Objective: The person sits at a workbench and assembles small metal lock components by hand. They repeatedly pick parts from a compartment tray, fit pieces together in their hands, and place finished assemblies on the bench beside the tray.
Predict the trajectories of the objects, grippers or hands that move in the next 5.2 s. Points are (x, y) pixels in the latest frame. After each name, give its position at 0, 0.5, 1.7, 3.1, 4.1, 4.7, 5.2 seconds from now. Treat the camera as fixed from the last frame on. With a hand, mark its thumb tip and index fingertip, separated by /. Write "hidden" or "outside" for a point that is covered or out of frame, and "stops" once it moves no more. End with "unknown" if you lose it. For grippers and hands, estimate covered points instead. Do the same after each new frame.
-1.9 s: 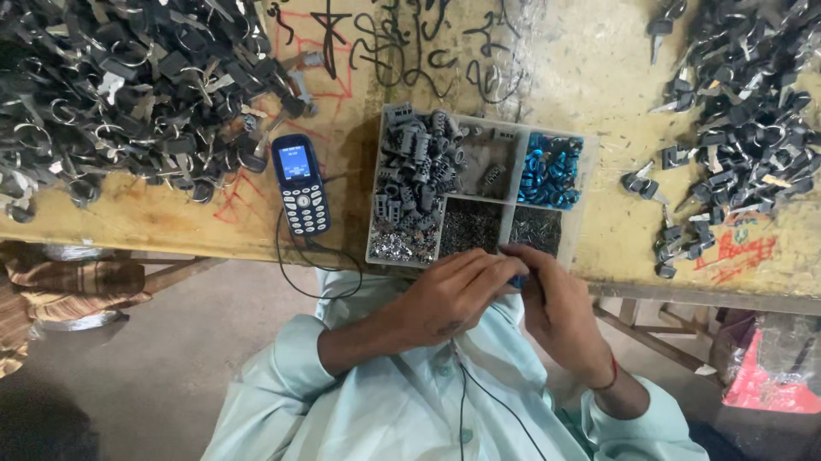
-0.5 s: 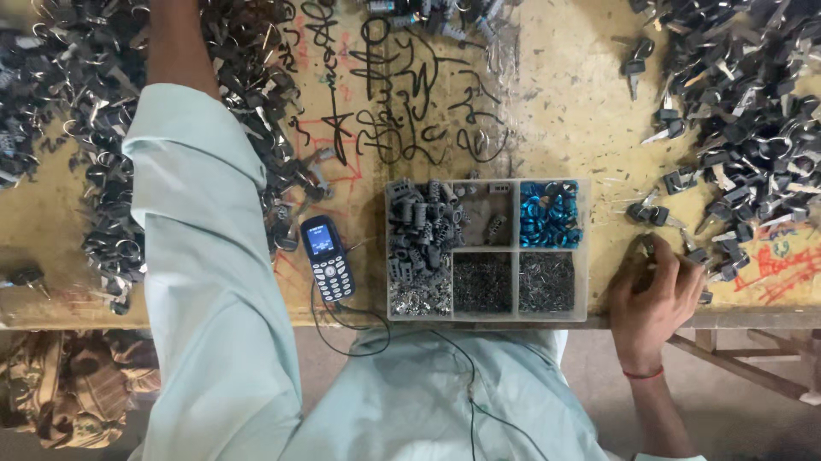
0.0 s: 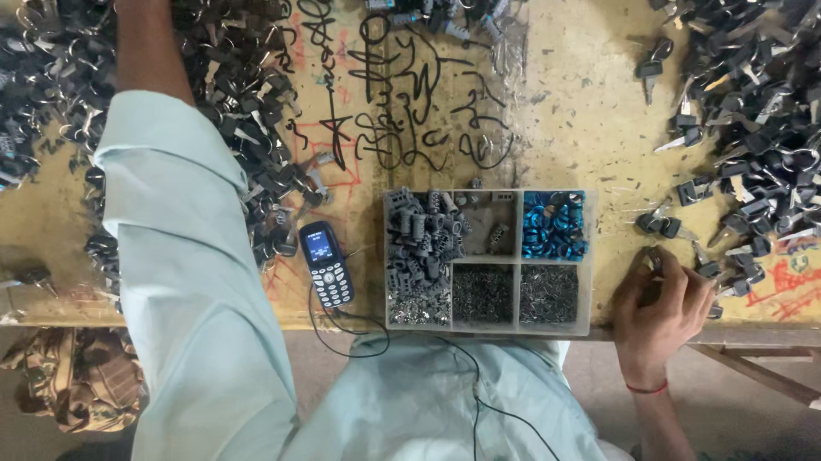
first lock cylinder with blue cap: (653, 260) (687, 256) (612, 253) stops
first pair of black-headed keys: hidden (702, 282) (608, 284) stops
right hand: (646, 269)/(660, 254) (686, 277)/(710, 255) (480, 339)/(478, 328) (491, 354)/(489, 356) (476, 365)/(473, 367) (480, 382)/(488, 362) (535, 347)/(538, 338)

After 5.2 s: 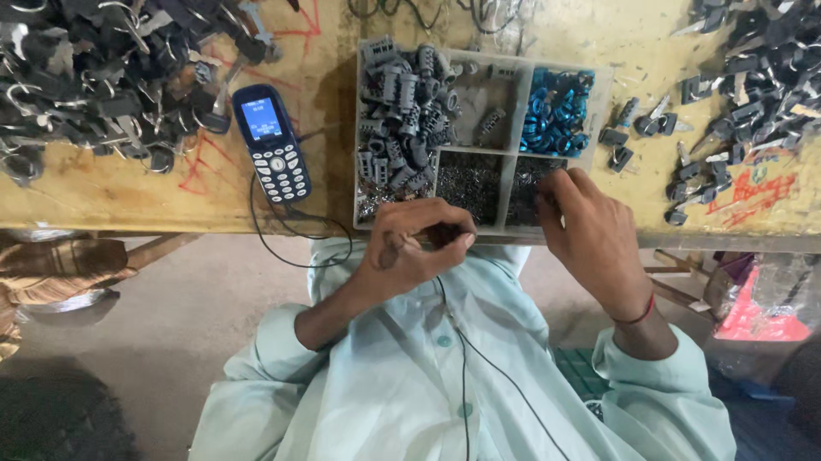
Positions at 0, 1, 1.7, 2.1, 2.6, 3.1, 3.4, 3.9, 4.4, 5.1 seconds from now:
second grey lock cylinder: (490, 122) (490, 122) (490, 122) (492, 160) (494, 212) (480, 235) (480, 236) (485, 230) (478, 240) (476, 241)
left hand: (468, 238)/(469, 228) (474, 255)/(480, 246) (454, 239)/(457, 237) (463, 245)/(464, 241) (452, 235)/(457, 233) (464, 243)/(452, 243) (465, 242)/(451, 244) (469, 231)/(459, 227) (467, 242)/(449, 241) (476, 250)/(480, 235)
right hand: (542, 205)/(547, 195) (493, 251)/(510, 239) (495, 134)/(484, 110) (511, 144)/(498, 122) (475, 231)/(484, 205) (491, 231)/(478, 219) (489, 234)/(478, 219) (496, 228)/(488, 211) (496, 232)/(488, 223) (571, 102)/(576, 102)

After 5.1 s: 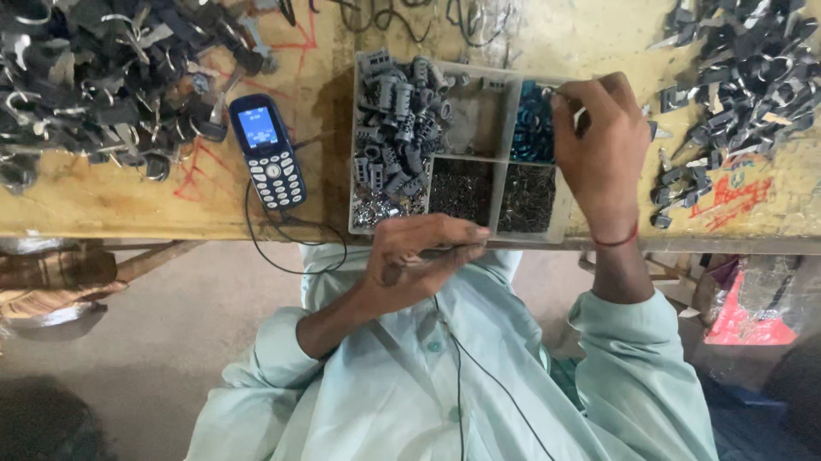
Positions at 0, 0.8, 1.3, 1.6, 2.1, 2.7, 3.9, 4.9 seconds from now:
first lock cylinder with blue cap: (608, 121) (608, 121) (608, 121) (608, 121) (507, 183) (533, 214) hidden hidden
first pair of black-headed keys: (601, 152) (601, 152) (601, 152) (620, 163) (504, 224) (540, 227) hidden hidden
left hand: (473, 248)/(477, 233) (461, 256)/(461, 250) (476, 241)/(484, 218) (473, 236)/(478, 215) (477, 247)/(487, 219) (458, 271)/(458, 262) (456, 223)/(464, 207) (460, 224)/(461, 216)
right hand: (559, 108)/(564, 108) (501, 244)/(484, 235) (487, 235)/(489, 199) (619, 175)/(642, 158) (494, 256)/(522, 223) (525, 247)/(517, 171) (489, 223)/(478, 226) (533, 208)/(540, 194)

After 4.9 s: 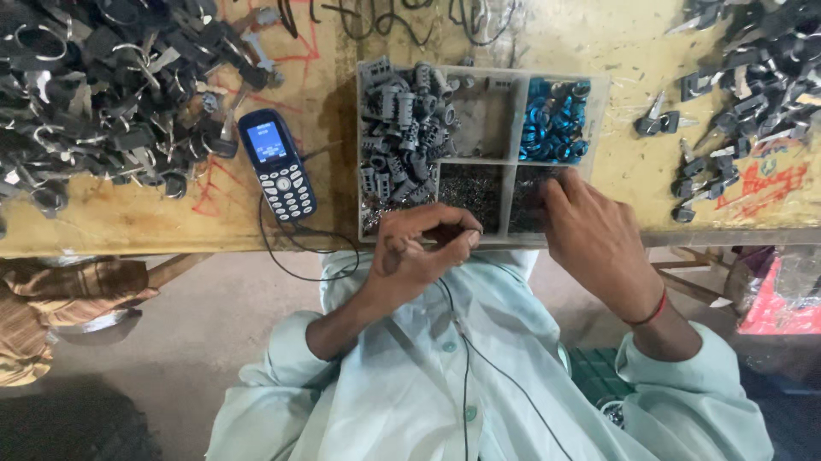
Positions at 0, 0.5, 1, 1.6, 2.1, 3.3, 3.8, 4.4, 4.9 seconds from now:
third grey lock cylinder: hidden hidden hidden hidden (466, 182) (486, 241) (476, 248) (489, 238) (483, 242)
shiny blue lock cap: hidden hidden hidden hidden hidden hidden hidden (508, 235) (491, 240)
left hand: (472, 235)/(472, 226) (488, 243)/(488, 234) (483, 252)/(490, 241) (470, 265)/(478, 252) (447, 238)/(453, 235) (477, 248)/(476, 229) (478, 258)/(481, 240) (468, 259)/(483, 241) (474, 267)/(478, 253)
right hand: (547, 212)/(554, 198) (557, 216)/(557, 211) (506, 259)/(510, 255) (490, 265)/(493, 255) (465, 194)/(467, 171) (489, 250)/(488, 216) (560, 108)/(574, 109) (516, 253)/(506, 227) (507, 240)/(515, 231)

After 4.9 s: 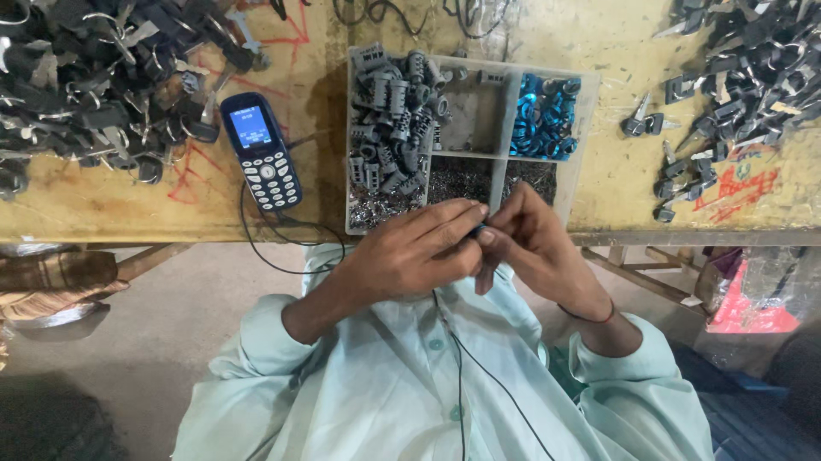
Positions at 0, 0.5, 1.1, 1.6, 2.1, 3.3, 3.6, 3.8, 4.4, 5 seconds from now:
second pair of black-headed keys: (641, 125) (642, 119) (497, 230) (621, 140) (612, 170) stops
third grey lock cylinder: (472, 232) (460, 228) (477, 231) (618, 118) (606, 132) stops
shiny blue lock cap: (480, 230) (473, 230) hidden hidden (609, 144) stops
left hand: (463, 256)/(467, 242) (467, 243)/(484, 216) (462, 252)/(486, 226) (401, 227)/(397, 203) (380, 233)/(373, 221) (467, 225)/(472, 207) (457, 227)/(467, 214) (452, 222)/(459, 208) (456, 232)/(462, 223) (455, 257)/(456, 243)
right hand: (495, 231)/(504, 223) (630, 135)/(651, 127) (519, 248)/(514, 217) (622, 160)/(659, 114) (458, 218)/(464, 205) (487, 215)/(474, 225) (481, 214)/(470, 226) (479, 205)/(470, 214) (480, 229)/(482, 217) (475, 247)/(474, 228)

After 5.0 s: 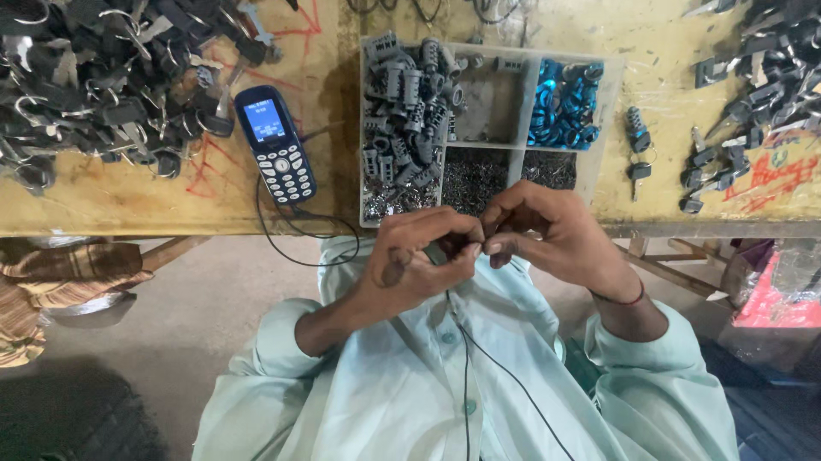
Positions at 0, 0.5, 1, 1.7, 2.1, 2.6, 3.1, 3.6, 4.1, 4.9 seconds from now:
left hand: (475, 249)/(476, 234) (476, 250)/(476, 241) (473, 233)/(466, 221) (470, 237)/(485, 220) (467, 242)/(478, 221) (472, 230)/(480, 207) (484, 225)/(498, 203) (481, 220)/(484, 213) (487, 226)/(487, 217) (504, 232)/(507, 224)
right hand: (495, 239)/(495, 219) (497, 232)/(496, 219) (504, 223)/(505, 215) (501, 233)/(493, 225) (496, 233)/(493, 225) (497, 220)/(494, 212) (504, 219)/(502, 210) (536, 206)/(544, 196) (547, 196)/(553, 184) (515, 243)/(523, 229)

